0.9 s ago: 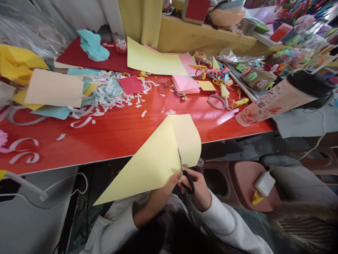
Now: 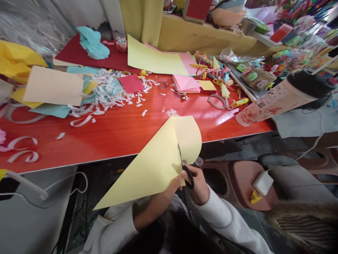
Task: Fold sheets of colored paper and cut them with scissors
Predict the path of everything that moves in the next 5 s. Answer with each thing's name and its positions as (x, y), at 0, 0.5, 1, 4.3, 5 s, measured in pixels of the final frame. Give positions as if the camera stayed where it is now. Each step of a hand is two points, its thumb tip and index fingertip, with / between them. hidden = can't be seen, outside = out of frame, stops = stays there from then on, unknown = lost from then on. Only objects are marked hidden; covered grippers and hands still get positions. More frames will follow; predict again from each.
folded yellow paper sheet: (157, 162) (158, 163) (159, 164) (161, 173) (161, 172)
black-handled scissors: (184, 168) (184, 166) (183, 164) (186, 153) (184, 147)
left hand: (181, 176)/(181, 189) (181, 179)/(181, 191) (182, 181)/(180, 193) (184, 197)/(182, 190) (183, 198)/(183, 187)
right hand: (179, 172)/(172, 165) (179, 170)/(173, 161) (178, 169)/(173, 160) (179, 156)/(174, 151) (178, 148)/(181, 157)

